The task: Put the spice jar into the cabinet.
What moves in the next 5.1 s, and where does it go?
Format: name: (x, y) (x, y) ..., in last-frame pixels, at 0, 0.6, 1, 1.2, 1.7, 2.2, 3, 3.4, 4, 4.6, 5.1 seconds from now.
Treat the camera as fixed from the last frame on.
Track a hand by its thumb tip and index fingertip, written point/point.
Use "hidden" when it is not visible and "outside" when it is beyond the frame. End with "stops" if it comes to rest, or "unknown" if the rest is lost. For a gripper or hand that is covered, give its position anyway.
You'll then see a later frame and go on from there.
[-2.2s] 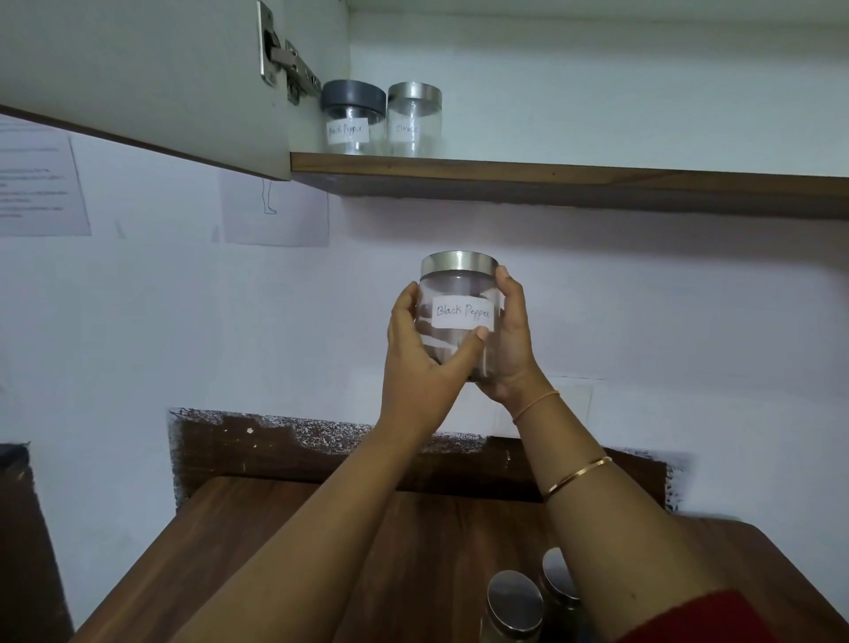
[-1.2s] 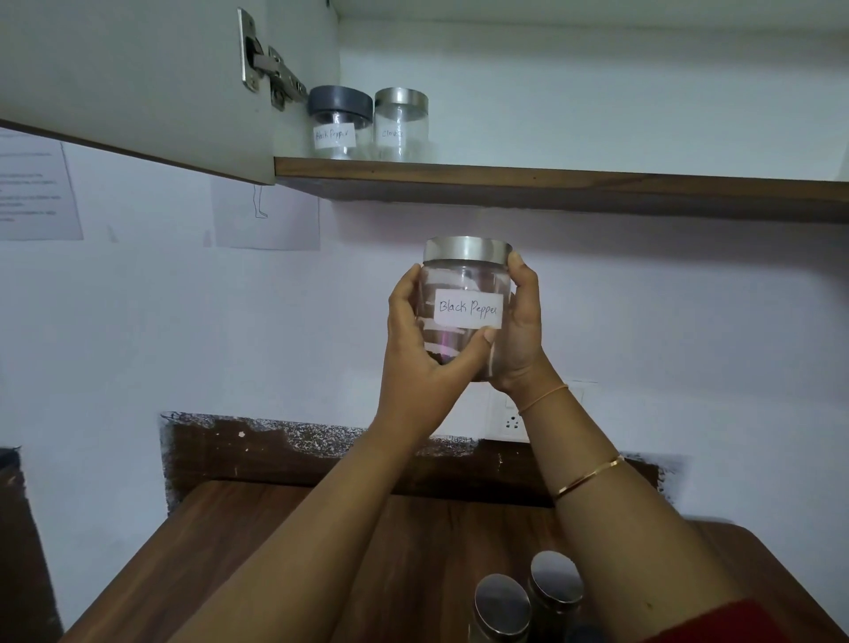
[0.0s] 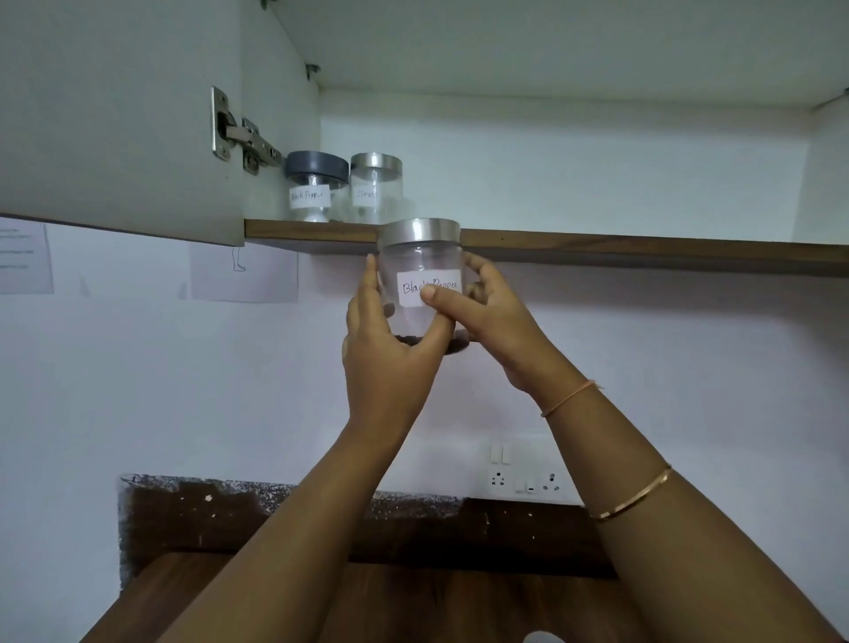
steel-lidded black pepper jar: (422, 285) (453, 158) (443, 175) (440, 182) (437, 192) stops
left hand: (445, 305)/(370, 248) (397, 245)/(386, 218) (398, 254)/(381, 222) (395, 251)/(381, 220) (398, 243)/(381, 219) (397, 239)/(382, 219) (398, 255)/(381, 220) (398, 262)/(383, 232) (350, 429)/(348, 385) outside outside
right hand: (422, 290)/(450, 253) (440, 154)/(477, 138) (433, 175)/(458, 168) (424, 187)/(445, 185) (423, 203)/(450, 191) (422, 211)/(445, 196) (424, 230)/(434, 223) (428, 216)/(430, 238) (370, 402)/(390, 368) outside/(341, 621) outside

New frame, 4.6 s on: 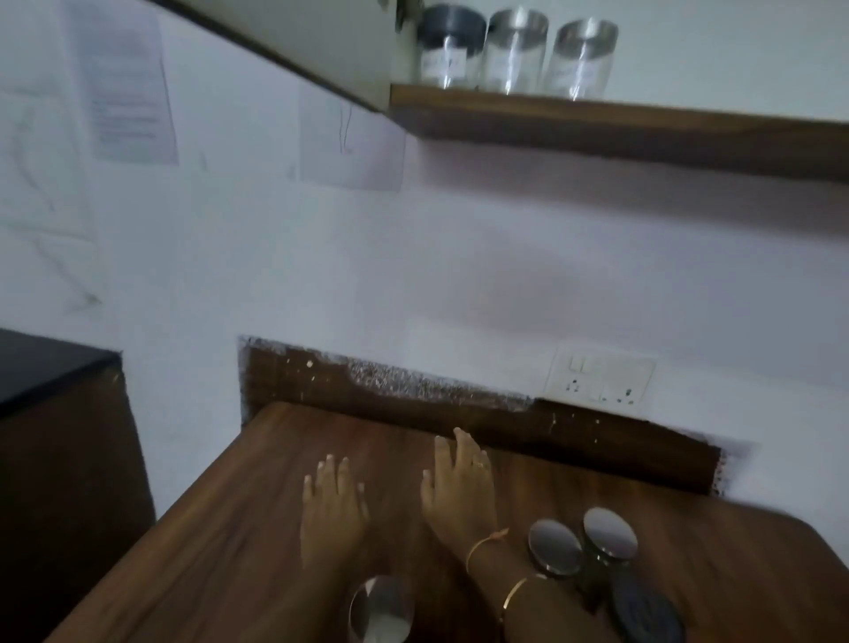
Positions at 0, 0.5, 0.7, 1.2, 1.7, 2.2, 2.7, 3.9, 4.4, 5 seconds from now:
red chilli powder jar: (381, 620) (377, 639) (380, 641) (405, 537) (470, 413) (556, 318) (598, 286) (599, 275) (653, 165) (730, 12)
left hand: (358, 497)/(346, 495) (322, 556)/(316, 560) (320, 555)/(313, 574) (362, 504)/(372, 536) (435, 395)/(473, 430) (561, 335)/(527, 321) (646, 330)/(563, 273) (611, 312)/(556, 264) (636, 204)/(595, 159) (608, 137)/(600, 105)
right hand: (425, 503)/(440, 468) (344, 603)/(403, 564) (343, 611)/(401, 574) (405, 515)/(410, 494) (490, 390)/(497, 341) (602, 277)/(568, 284) (642, 240)/(569, 248) (658, 213)/(597, 226) (623, 167)/(669, 122) (696, 7)/outside

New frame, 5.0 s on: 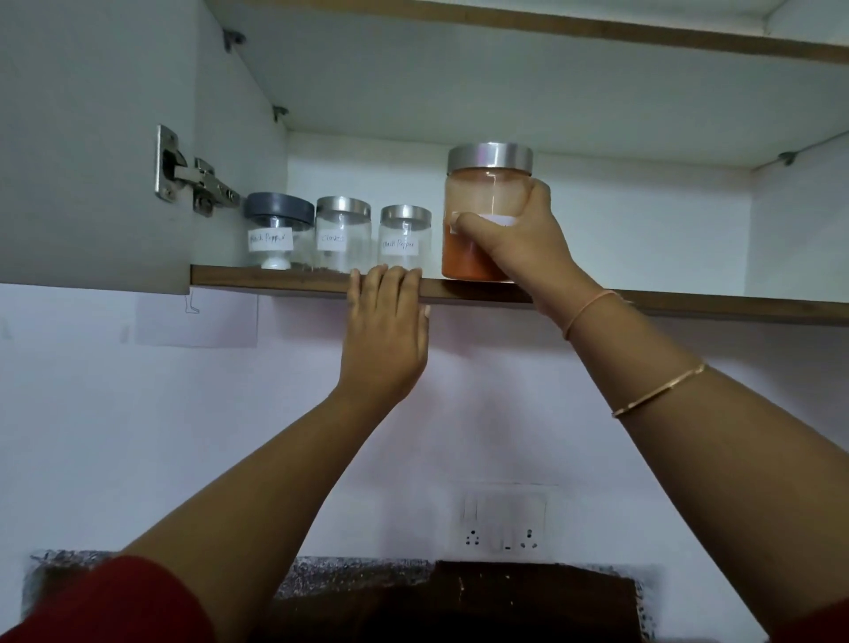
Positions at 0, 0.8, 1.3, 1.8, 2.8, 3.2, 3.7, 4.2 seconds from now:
red chilli powder jar: (486, 213) (467, 243) stops
left hand: (419, 306)/(410, 277) (405, 272)/(399, 281) (405, 275)/(399, 279) (409, 281)/(403, 282) (425, 597)/(414, 560) outside outside outside
right hand: (454, 212)/(504, 183) (441, 254)/(481, 237) (436, 260)/(466, 257) (471, 281)/(479, 273) (444, 628)/(445, 567) outside outside outside

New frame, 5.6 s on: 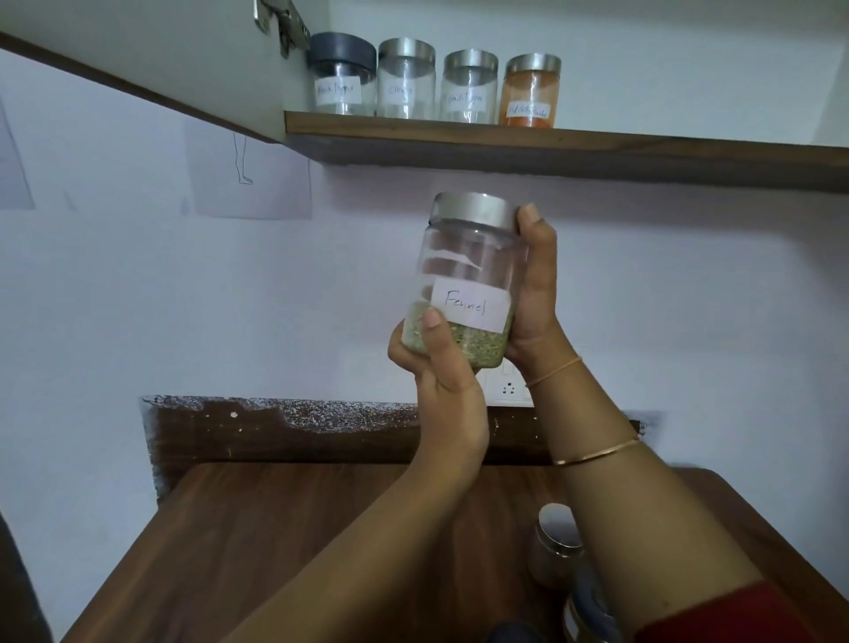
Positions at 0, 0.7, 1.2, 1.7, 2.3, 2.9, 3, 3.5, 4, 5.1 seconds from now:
steel-lidded fennel jar: (463, 281) (474, 273) (482, 266) (533, 229) (684, 91) (641, 71) (628, 78) (599, 100) (590, 104) (592, 99)

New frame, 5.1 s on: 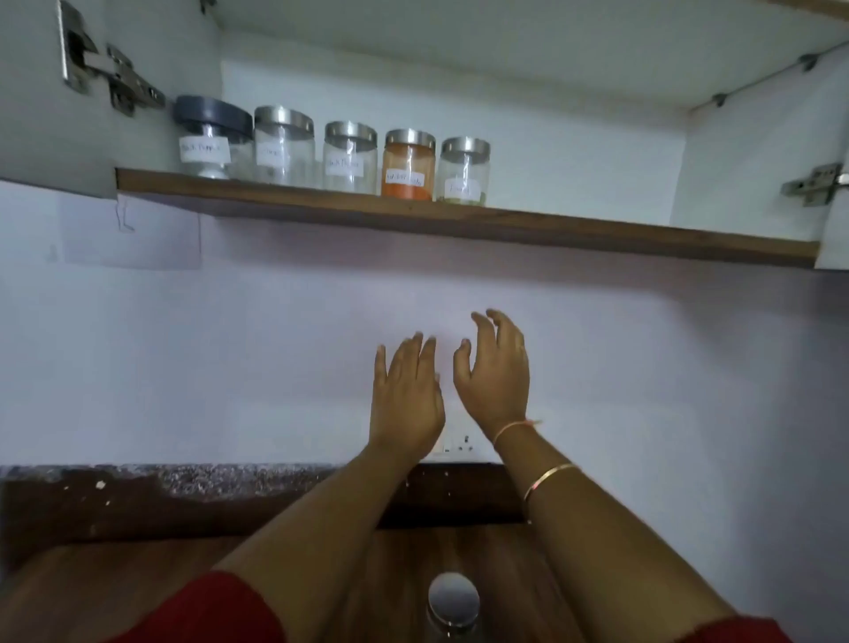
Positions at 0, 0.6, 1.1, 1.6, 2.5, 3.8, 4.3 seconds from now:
steel-lidded cinnamon jar: (452, 611) (452, 611) (445, 624) (414, 577) (380, 431) (388, 350) (404, 348)
left hand: (436, 376)/(429, 355) (418, 576)/(401, 538) (399, 605)/(381, 569) (347, 577)/(333, 592) (361, 444)/(374, 442) (417, 399)/(353, 305) (428, 391)/(390, 316)
right hand: (467, 343)/(474, 320) (443, 553)/(457, 527) (423, 628)/(445, 567) (411, 546)/(417, 516) (391, 394)/(409, 370) (431, 294)/(393, 279) (447, 297)/(445, 265)

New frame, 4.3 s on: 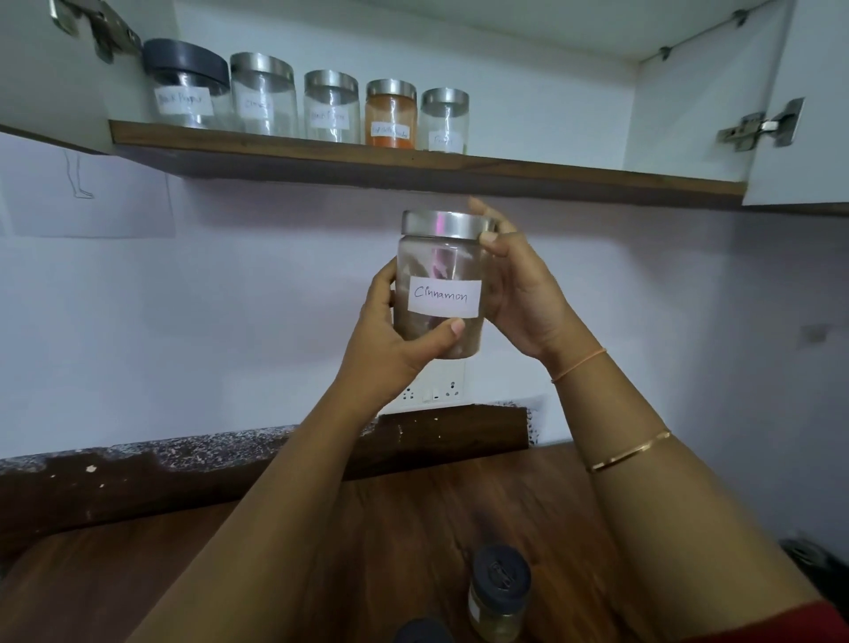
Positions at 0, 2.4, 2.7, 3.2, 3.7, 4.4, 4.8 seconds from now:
steel-lidded cinnamon jar: (442, 284) (495, 133) (496, 133) (510, 128) (510, 128) hidden hidden
left hand: (463, 320)/(417, 259) (464, 159)/(453, 164) (466, 157)/(456, 160) (474, 181)/(461, 162) (486, 281)/(481, 243) (456, 553)/(435, 520) (442, 571)/(423, 541)
right hand: (478, 235)/(462, 210) (468, 149)/(505, 125) (473, 139)/(503, 132) (500, 163)/(500, 170) (494, 239)/(501, 208) (466, 559)/(471, 520) (475, 593)/(481, 543)

